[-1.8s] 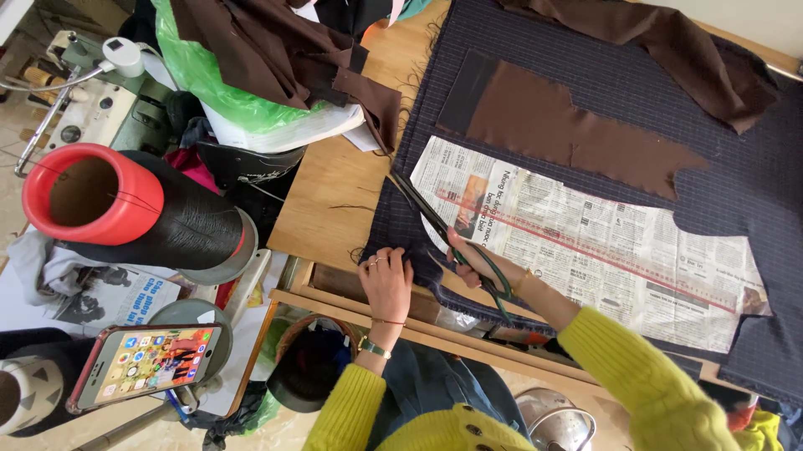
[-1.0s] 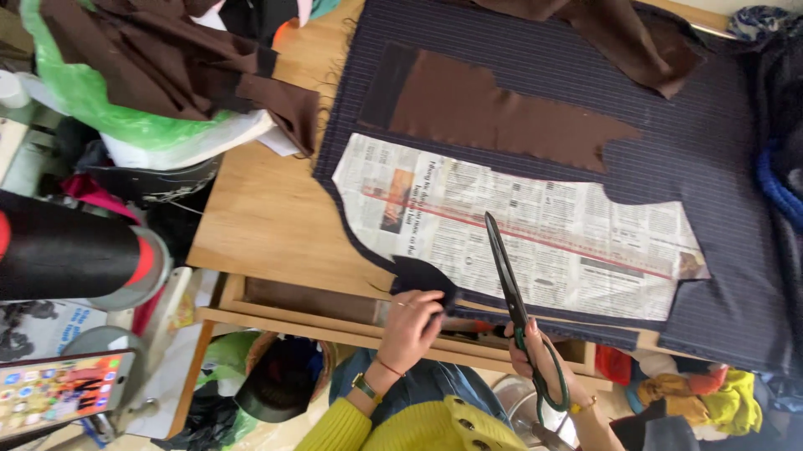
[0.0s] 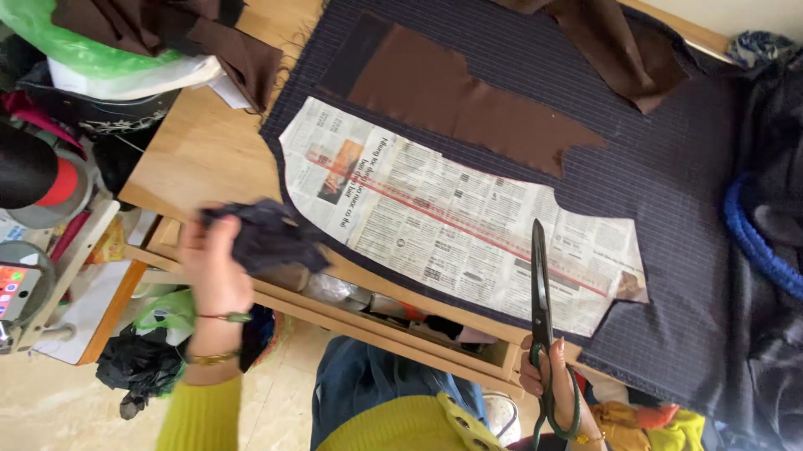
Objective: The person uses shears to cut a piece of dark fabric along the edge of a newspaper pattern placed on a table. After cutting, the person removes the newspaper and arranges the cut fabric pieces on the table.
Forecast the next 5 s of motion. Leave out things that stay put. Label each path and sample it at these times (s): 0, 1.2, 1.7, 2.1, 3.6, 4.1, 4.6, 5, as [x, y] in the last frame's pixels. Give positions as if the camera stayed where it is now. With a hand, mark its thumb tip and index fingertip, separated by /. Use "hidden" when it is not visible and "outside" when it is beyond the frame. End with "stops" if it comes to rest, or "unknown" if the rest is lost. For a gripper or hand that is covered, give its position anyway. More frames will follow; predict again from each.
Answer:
large green-handled shears: [542, 328] [610, 345] [733, 330] [742, 280] [711, 212] [709, 213] [686, 215] [686, 216]
dark checked fabric scrap: [266, 237] [193, 183] stops
left hand: [236, 221]/[222, 210] [479, 266]/[478, 233] [638, 282]/[635, 245] [642, 270]/[638, 231] [653, 267]/[658, 228] [655, 266]/[658, 227] [653, 264]/[657, 229] [592, 229]/[595, 214]
right hand: [557, 339]/[519, 349] [622, 352]/[588, 339] [742, 334]/[728, 364] [763, 281]/[730, 297] [745, 224]/[697, 216] [736, 227]/[698, 216] [704, 233]/[675, 218] [703, 231]/[687, 231]

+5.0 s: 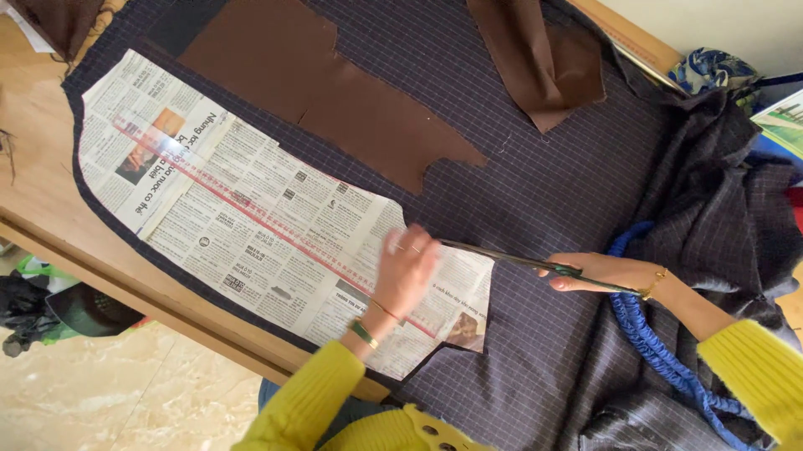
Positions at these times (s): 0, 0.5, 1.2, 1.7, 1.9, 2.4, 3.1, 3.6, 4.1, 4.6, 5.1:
large green-handled shears: [537, 264] [521, 260] [508, 268] [504, 271] [501, 275] [489, 292] [462, 300] [449, 315] [436, 321] [426, 321] [419, 319]
left hand: [434, 260]/[440, 243] [413, 248]/[404, 214] [411, 248]/[401, 211] [408, 249]/[398, 210] [407, 249]/[397, 209] [402, 250]/[398, 210] [396, 253]/[393, 209] [393, 257]/[389, 207] stops
right hand: [542, 288]/[540, 281] [531, 283]/[529, 273] [513, 286]/[517, 280] [500, 289]/[519, 296] [496, 292]/[517, 302] [486, 307]/[506, 323] [459, 311]/[473, 337] [445, 328]/[453, 338] [436, 330]/[434, 341] [423, 326]/[414, 343] [413, 321]/[409, 343]

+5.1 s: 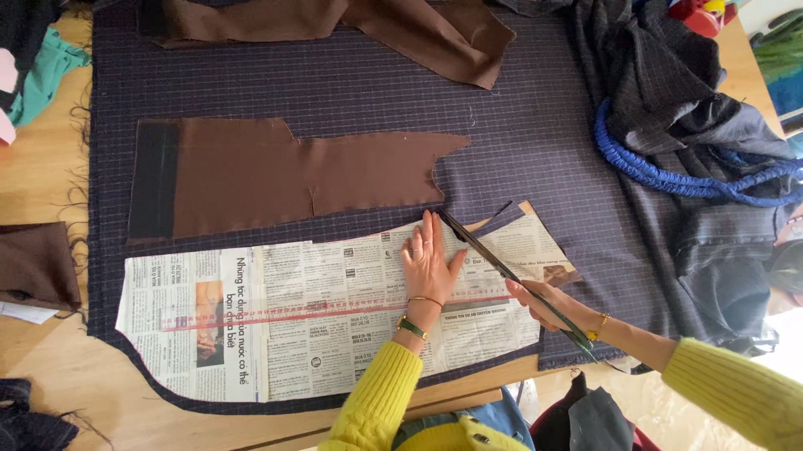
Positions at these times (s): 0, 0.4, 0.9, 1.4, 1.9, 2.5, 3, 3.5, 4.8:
large green-handled shears: [517, 281] [522, 275] [531, 201] [504, 186] [494, 193] [475, 198] [463, 206] [444, 215] [424, 217]
left hand: [467, 253]/[435, 218] [466, 256]/[435, 220] [477, 259]/[445, 221] [478, 259]/[447, 223] [480, 263]/[449, 227] [481, 265]/[451, 228] [481, 266]/[449, 229] [461, 262]/[438, 233] [349, 261]/[311, 245]
right hand: [516, 285]/[523, 304] [537, 276]/[536, 297] [533, 210]/[547, 214] [521, 193]/[512, 191] [510, 203]/[499, 195] [484, 214]/[499, 205] [468, 214]/[489, 204] [450, 224]/[470, 219] [431, 223]/[447, 224]

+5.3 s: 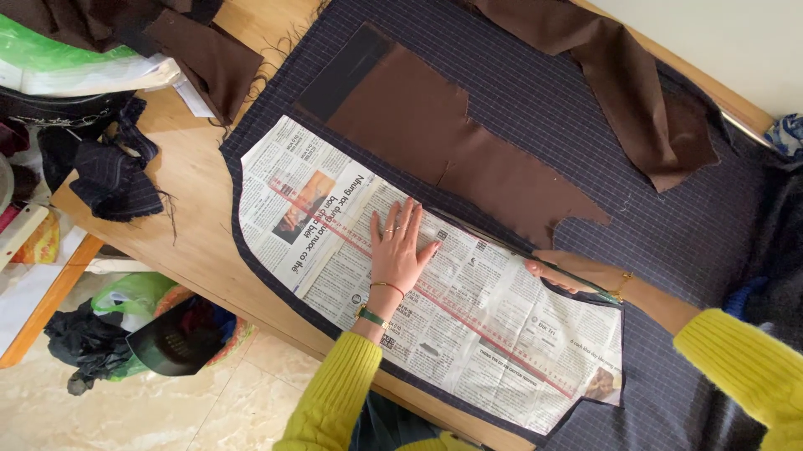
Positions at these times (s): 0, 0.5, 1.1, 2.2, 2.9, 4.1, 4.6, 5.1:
large green-handled shears: [522, 253] [515, 251] [511, 258] [504, 269] [474, 294] [439, 306] [452, 311] [457, 305]
left hand: [441, 244]/[421, 206] [440, 243]/[418, 204] [440, 241]/[418, 203] [423, 232]/[416, 203] [410, 223]/[412, 200] stops
right hand: [527, 262]/[541, 278] [516, 263]/[534, 278] [512, 267]/[530, 285] [504, 279]/[515, 303] [453, 310]/[482, 312] [434, 319]/[427, 327] [450, 345]/[445, 341] [480, 317]/[459, 305]

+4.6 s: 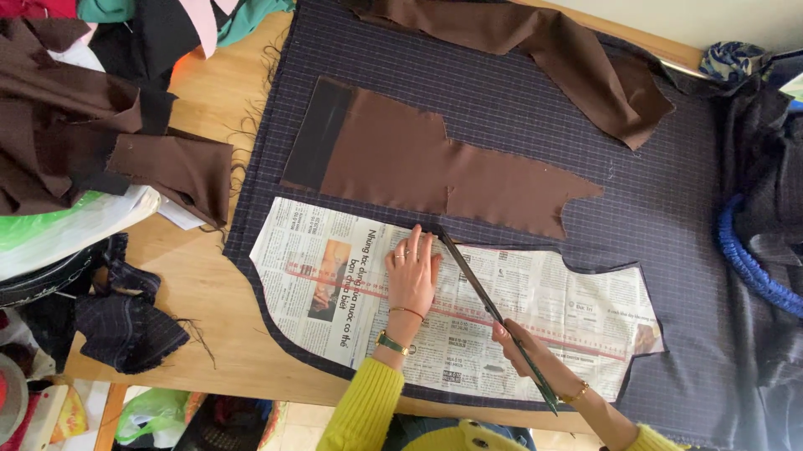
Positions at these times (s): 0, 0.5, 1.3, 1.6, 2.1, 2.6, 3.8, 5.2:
large green-handled shears: [498, 318] [509, 317] [514, 314] [522, 304] [522, 247] [517, 245] [514, 241] [462, 229]
left hand: [439, 257]/[430, 237] [438, 257]/[431, 238] [438, 258]/[433, 237] [439, 258]/[427, 242] [445, 256]/[414, 231] [446, 258]/[413, 231] [442, 254]/[409, 228] [369, 228]/[323, 209]
right hand: [509, 352]/[503, 349] [533, 320]/[513, 317] [513, 327]/[515, 334] [542, 306]/[525, 307] [533, 253]/[521, 253] [526, 248]/[513, 244] [527, 247]/[524, 251] [466, 238]/[480, 246]

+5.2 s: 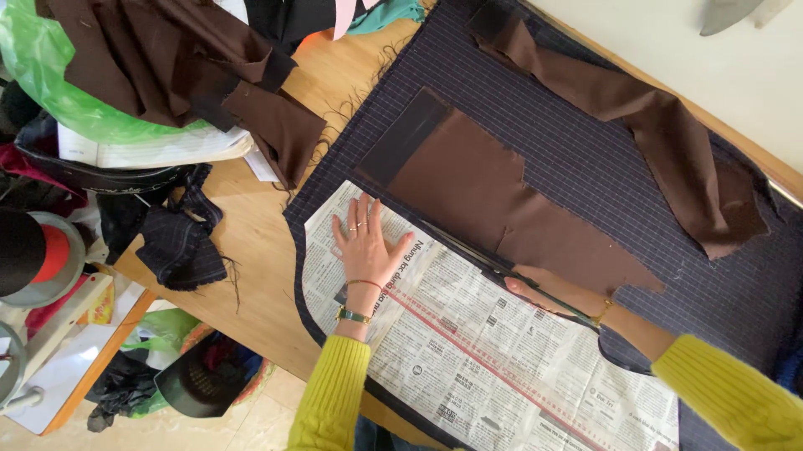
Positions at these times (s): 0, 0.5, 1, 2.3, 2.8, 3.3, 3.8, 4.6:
large green-handled shears: [502, 269] [481, 254] [456, 237] [419, 216] [416, 213] [410, 214] [399, 215] outside
left hand: [413, 235]/[378, 202] [408, 231]/[374, 200] [377, 214]/[359, 190] [378, 218]/[351, 191] [378, 217]/[351, 191] [375, 219]/[348, 193] [376, 221]/[349, 194] [285, 226]/[283, 215]
right hand: [503, 279]/[513, 292] [478, 257]/[483, 270] [457, 245]/[468, 260] [405, 220]/[422, 229] [403, 221]/[423, 233] [403, 218]/[423, 234] [394, 218]/[413, 238] outside/[441, 443]

